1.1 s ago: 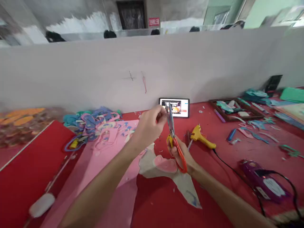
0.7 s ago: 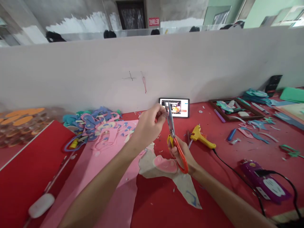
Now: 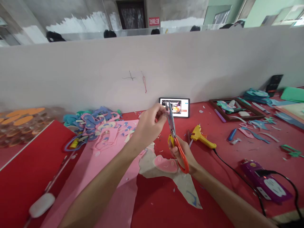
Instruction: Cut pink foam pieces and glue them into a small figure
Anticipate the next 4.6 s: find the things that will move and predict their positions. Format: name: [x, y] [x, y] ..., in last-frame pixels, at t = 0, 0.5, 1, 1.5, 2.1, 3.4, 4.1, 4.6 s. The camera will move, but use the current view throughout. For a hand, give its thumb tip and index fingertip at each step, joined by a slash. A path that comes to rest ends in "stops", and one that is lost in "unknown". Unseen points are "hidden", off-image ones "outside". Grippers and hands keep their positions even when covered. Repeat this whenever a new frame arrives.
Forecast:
left hand: [167, 114]/[166, 117] [166, 112]/[165, 116] [164, 111]/[163, 116] [158, 115]/[157, 118] [165, 110]/[163, 112] [164, 110]/[161, 112] [165, 111]/[164, 112] [166, 109]/[163, 116]
right hand: [173, 147]/[172, 148] [172, 147]/[173, 148] [171, 147]/[174, 150] [173, 145]/[173, 149] [172, 146]/[173, 149] [172, 148]/[165, 147] [171, 148]/[167, 148] [172, 149]/[168, 148]

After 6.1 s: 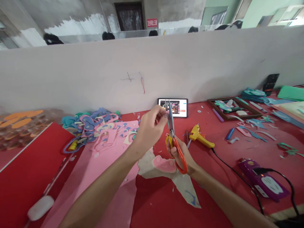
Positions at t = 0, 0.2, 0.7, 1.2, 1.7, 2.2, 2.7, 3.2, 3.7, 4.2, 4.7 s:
scissors with red and yellow handles: [172, 136] [172, 135] [171, 136] [171, 136] [171, 136] [172, 136] [171, 136] [175, 132] [181, 126] [179, 127] [177, 130]
left hand: [167, 114]/[164, 120] [166, 114]/[165, 118] [163, 112]/[163, 116] [165, 111]/[164, 116] [162, 111]/[163, 115] [163, 113]/[164, 116] [162, 112]/[162, 115] [163, 119]/[162, 124] [172, 159]/[171, 162] [171, 159]/[168, 162] [176, 153]/[174, 144]
right hand: [172, 147]/[169, 148] [172, 147]/[170, 148] [171, 147]/[171, 149] [171, 147]/[170, 149] [171, 147]/[171, 150] [171, 147]/[171, 149] [170, 148]/[173, 149] [172, 142]/[176, 146] [179, 134]/[181, 141] [177, 136]/[180, 142] [174, 140]/[175, 142]

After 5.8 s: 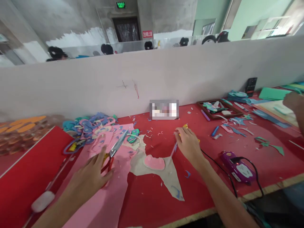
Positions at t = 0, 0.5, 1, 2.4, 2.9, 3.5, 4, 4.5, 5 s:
yellow hot glue gun: [186, 127] [183, 133] [188, 132] [180, 169] [177, 171] [176, 171] [179, 170] [193, 165] [192, 164]
right hand: [175, 133]/[175, 132] [191, 140]/[192, 133] [191, 137]/[192, 133] [182, 172]/[185, 173] [178, 173]/[185, 176] [177, 174]/[187, 177] [180, 172]/[186, 175] [193, 167]/[191, 168] [191, 166]/[192, 169]

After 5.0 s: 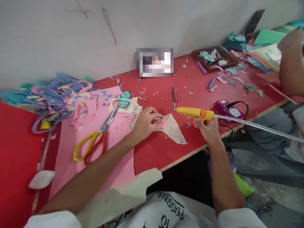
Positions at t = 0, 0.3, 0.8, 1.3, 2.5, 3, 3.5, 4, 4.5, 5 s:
yellow hot glue gun: [197, 113] [198, 113] [197, 108] [195, 108] [173, 116] [168, 122] [168, 122] [165, 123] [165, 126] [166, 126]
left hand: [160, 119]/[163, 118] [156, 118]/[159, 116] [156, 127]/[161, 122] [157, 129]/[161, 123] [149, 120]/[150, 120] [143, 117]/[144, 118] [140, 113]/[142, 114] stops
right hand: [193, 117]/[190, 120] [194, 116]/[190, 119] [194, 113]/[191, 113] [193, 114]/[191, 115] [172, 119]/[173, 119] [168, 126]/[169, 123] [167, 126]/[168, 122] [164, 128]/[165, 125] [162, 130]/[167, 128] [163, 130]/[169, 128]

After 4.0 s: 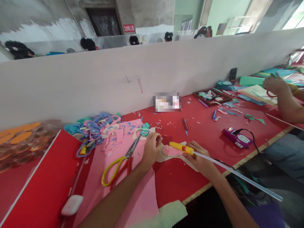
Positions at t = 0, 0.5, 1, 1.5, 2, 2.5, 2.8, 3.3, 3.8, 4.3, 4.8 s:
yellow hot glue gun: [183, 148] [183, 151] [184, 151] [186, 148] [201, 142] [204, 142] [205, 139] [202, 139] [200, 140] [198, 140] [195, 145]
left hand: [160, 139]/[161, 140] [161, 139]/[162, 140] [161, 139]/[161, 140] [162, 140]/[163, 141] [167, 147]/[166, 147] [166, 146]/[167, 145] [167, 146]/[167, 144] [166, 145]/[167, 144] [167, 146]/[167, 144] [166, 146]/[167, 144] [169, 144]/[168, 133]
right hand: [183, 152]/[183, 150] [182, 155]/[185, 153] [182, 154]/[186, 154] [186, 151]/[190, 153] [199, 145]/[202, 154] [202, 145]/[203, 153] [203, 142]/[205, 153] [200, 142]/[199, 148] [199, 142]/[201, 150] [198, 143]/[200, 153] [194, 149]/[195, 155]

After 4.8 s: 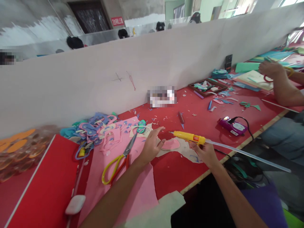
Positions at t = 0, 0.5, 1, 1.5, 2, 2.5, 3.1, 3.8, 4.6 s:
yellow hot glue gun: [190, 137] [188, 144] [190, 136] [190, 136] [190, 135] [189, 135] [189, 135] [202, 126] [209, 124]
left hand: [165, 139]/[163, 128] [171, 147]/[172, 145] [159, 134]/[154, 143] [157, 133]/[156, 138] [160, 135]/[162, 134] [155, 133]/[153, 142] [158, 133]/[154, 143] [157, 133]/[152, 143] [156, 132]/[154, 128]
right hand: [189, 141]/[191, 147] [187, 148]/[187, 149] [188, 140]/[192, 147] [189, 140]/[193, 148] [190, 139]/[192, 147] [188, 139]/[194, 147] [188, 139]/[192, 147] [198, 131]/[200, 139] [206, 129]/[204, 137]

